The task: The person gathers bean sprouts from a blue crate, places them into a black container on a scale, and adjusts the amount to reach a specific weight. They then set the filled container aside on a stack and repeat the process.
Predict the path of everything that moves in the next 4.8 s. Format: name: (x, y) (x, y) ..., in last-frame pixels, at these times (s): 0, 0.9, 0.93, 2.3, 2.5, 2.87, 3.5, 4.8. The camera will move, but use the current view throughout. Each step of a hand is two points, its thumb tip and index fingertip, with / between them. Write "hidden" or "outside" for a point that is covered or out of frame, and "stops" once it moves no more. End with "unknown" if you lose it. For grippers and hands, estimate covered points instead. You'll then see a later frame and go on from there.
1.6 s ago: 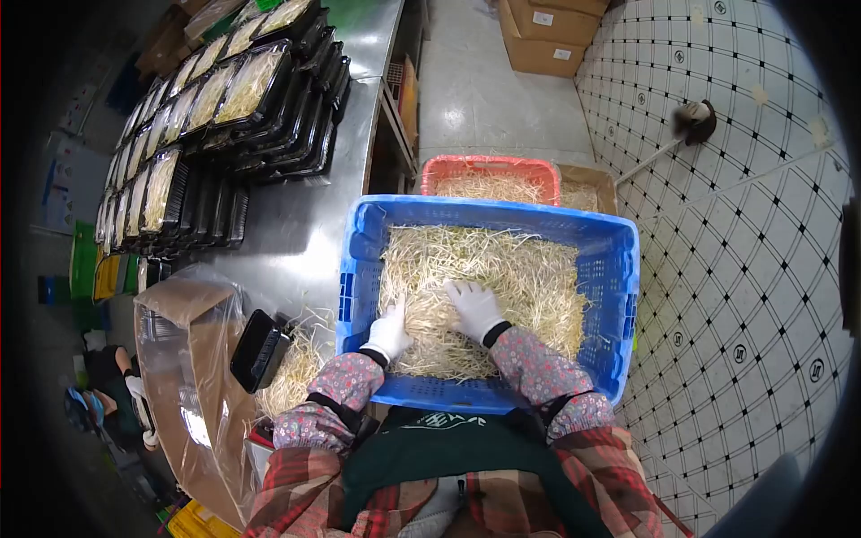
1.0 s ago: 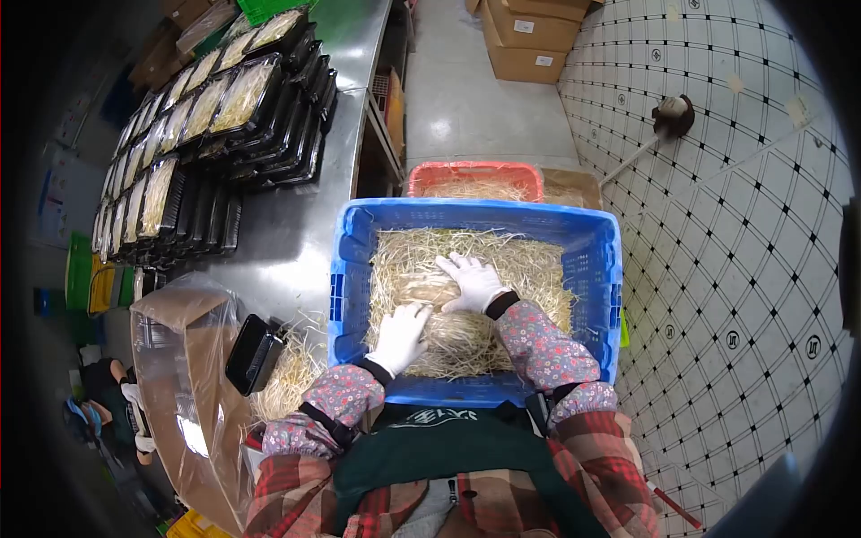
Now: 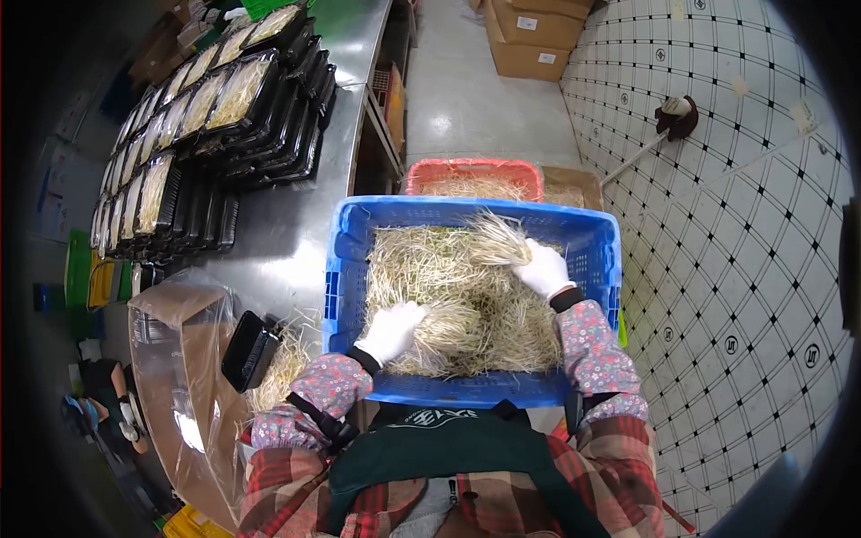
black plastic tray: (249, 351) (249, 351) (249, 351) (268, 427) (260, 465) (263, 493) stops
bunch of bean sprouts: (499, 243) (417, 310) (418, 302) (278, 429) (255, 460) (259, 479) (261, 492) (261, 492)
left hand: (411, 331)/(424, 310) (246, 367)/(221, 357) (241, 370)/(216, 363) (259, 447)/(234, 436) (255, 493)/(244, 482) (264, 504)/(242, 503) (264, 498)/(245, 497) (271, 488)/(254, 488)
right hand: (508, 259)/(520, 253) (428, 335)/(430, 279) (432, 328)/(434, 272) (262, 433)/(250, 424) (255, 475)/(243, 474) (275, 500)/(256, 499) (258, 474)/(256, 467) (257, 499)/(249, 480)

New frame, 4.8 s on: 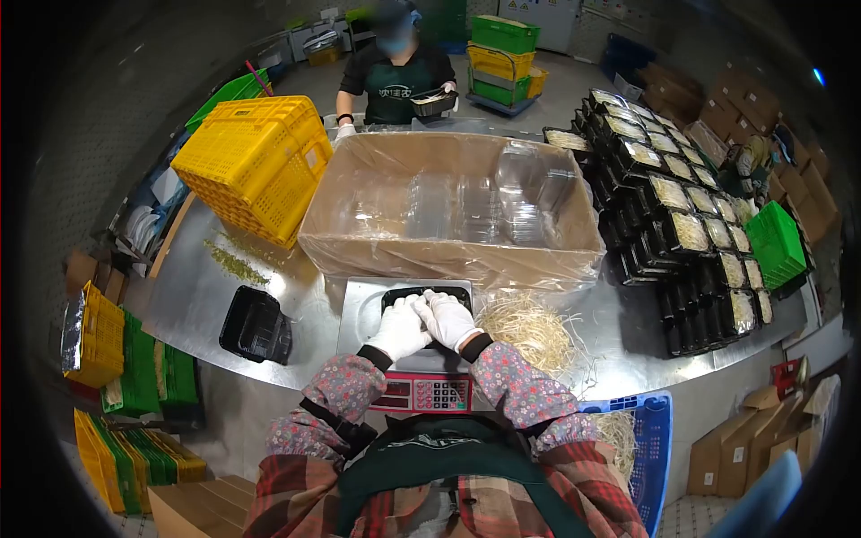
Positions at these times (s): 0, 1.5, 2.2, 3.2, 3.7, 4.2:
clear plastic lid: hidden hidden hidden (525, 169) (525, 170) (540, 213)
left hand: (436, 332)/(425, 302) (351, 318)/(350, 301) (404, 336)/(393, 298) (442, 316)/(444, 289) (362, 317)/(358, 296) (390, 282)/(377, 256)
right hand: (418, 307)/(430, 294) (541, 318)/(541, 317) (480, 329)/(495, 311) (476, 241)/(480, 243) (512, 206)/(513, 206) (531, 241)/(534, 203)

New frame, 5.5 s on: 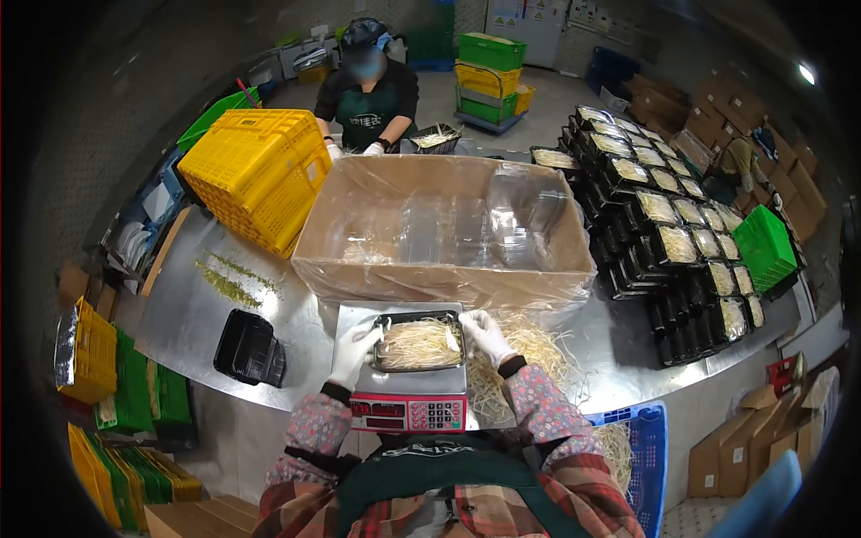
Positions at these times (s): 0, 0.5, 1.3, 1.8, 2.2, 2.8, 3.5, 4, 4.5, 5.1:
black plastic tray: (418, 342) (434, 347) (638, 317) stops
black plastic tray: (245, 344) (245, 344) (245, 344) (245, 344) (242, 340) (367, 320) (377, 323) stops
clear plastic lid: (418, 339) (441, 345) (640, 315) stops
bunch of bean sprouts: (418, 344) (434, 348) (638, 316) stops
bunch of bean sprouts: (522, 356) (522, 356) (522, 356) (522, 356) (522, 356) (522, 356) (521, 349) (539, 345) (546, 341) (557, 348)
left hand: (378, 334)/(378, 331) (387, 366)/(381, 360) (427, 335)/(427, 324) (242, 356)/(209, 340) (250, 355)/(243, 361) (367, 357)/(366, 348) (494, 376)/(521, 325) (513, 354)/(508, 346) (519, 375)/(537, 357) (541, 354)/(548, 327)
right hand: (460, 318)/(465, 320) (468, 373)/(479, 371) (633, 326)/(638, 332) (619, 334)/(618, 336) (513, 328)/(519, 313) (436, 330)/(452, 300) (527, 377)/(532, 326) (558, 353)/(557, 337) (554, 362)/(565, 334) (563, 366)/(569, 347)

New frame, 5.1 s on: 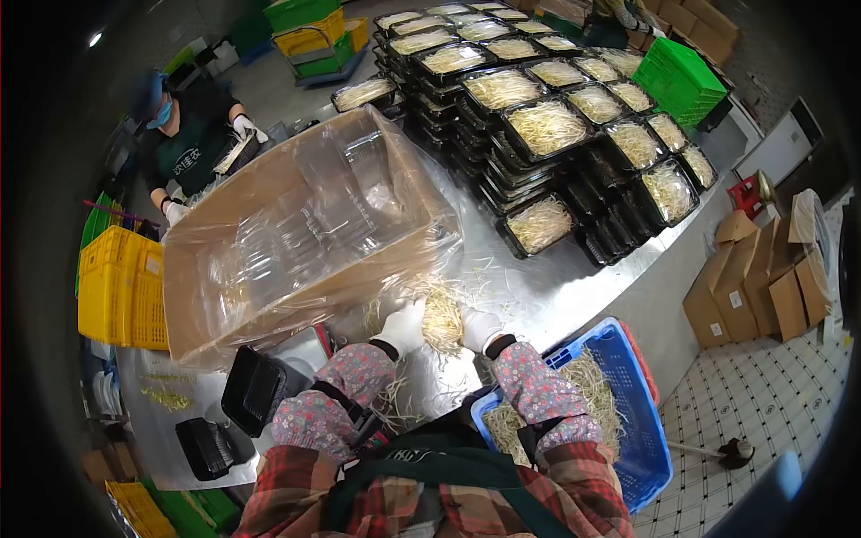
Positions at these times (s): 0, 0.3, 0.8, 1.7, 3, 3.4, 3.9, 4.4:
black plastic tray: (253, 390) (253, 390) (253, 390) (255, 385) (281, 398) stops
bunch of bean sprouts: (441, 319) (438, 333) (420, 323) (394, 321) (291, 398) (277, 404) stops
left hand: (426, 333)/(422, 298) (407, 349)/(404, 336) (382, 356)/(389, 317) (241, 407)/(241, 401) (270, 413)/(244, 389) (270, 410)/(257, 390) (243, 408)/(231, 389) (181, 407)/(183, 387)
right hand: (461, 333)/(460, 306) (482, 322)/(486, 319) (453, 314)/(454, 283) (416, 333)/(415, 284) (285, 422)/(254, 392) (320, 405)/(306, 382) (338, 350)/(342, 347) (340, 341)/(342, 338)

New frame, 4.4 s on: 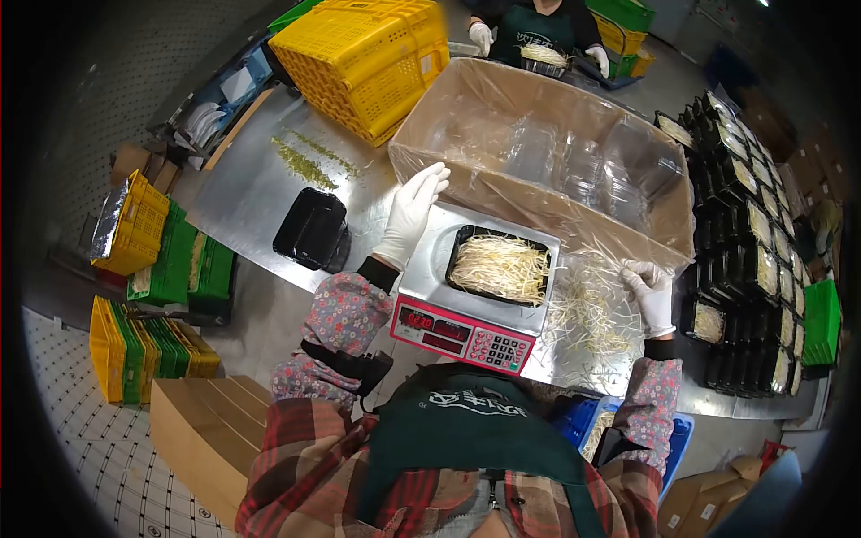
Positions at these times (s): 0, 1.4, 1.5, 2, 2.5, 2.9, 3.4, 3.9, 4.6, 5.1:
small tuft of bean sprouts: hidden hidden hidden hidden hidden hidden hidden (623, 303) (603, 317) (610, 331)
left hand: (433, 178)/(440, 167) (497, 261)/(504, 228) (503, 260)/(512, 229) (511, 276)/(520, 247) (510, 278)/(512, 239) (455, 273)/(455, 228) (503, 271)/(510, 249) (577, 328)/(610, 264) (594, 322)/(604, 303) (596, 350)/(617, 328)
right hand: (626, 274)/(626, 273) (591, 298)/(603, 280) (578, 275)/(597, 250) (543, 306)/(543, 275) (576, 273)/(576, 266) (537, 271)/(529, 251) (495, 261)/(506, 251) (625, 316)/(665, 292) (610, 330)/(619, 305) (621, 343)/(632, 319)

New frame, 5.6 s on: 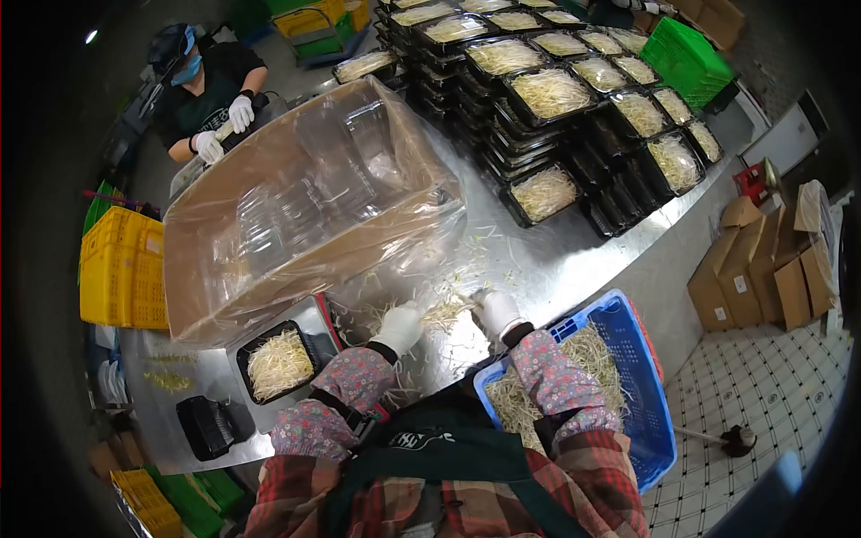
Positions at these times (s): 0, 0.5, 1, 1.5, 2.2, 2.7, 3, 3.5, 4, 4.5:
small tuft of bean sprouts: (445, 312) (429, 325) (427, 307) (254, 360) (279, 360) stops
left hand: (421, 323)/(421, 312) (411, 358)/(408, 331) (321, 420)/(323, 398) (227, 400)/(222, 380) (231, 386)/(208, 365) (272, 372)/(258, 351) (264, 377)/(249, 354) (275, 371)/(264, 350) (277, 370)/(262, 347) (223, 405)/(214, 392)
right hand: (470, 307)/(474, 302) (445, 335)/(445, 300) (431, 319)/(440, 308) (263, 368)/(253, 349) (270, 389)/(246, 353) (307, 360)/(306, 349) (309, 334)/(312, 325) (257, 381)/(245, 337) (252, 323)/(249, 285) (326, 196)/(334, 183)

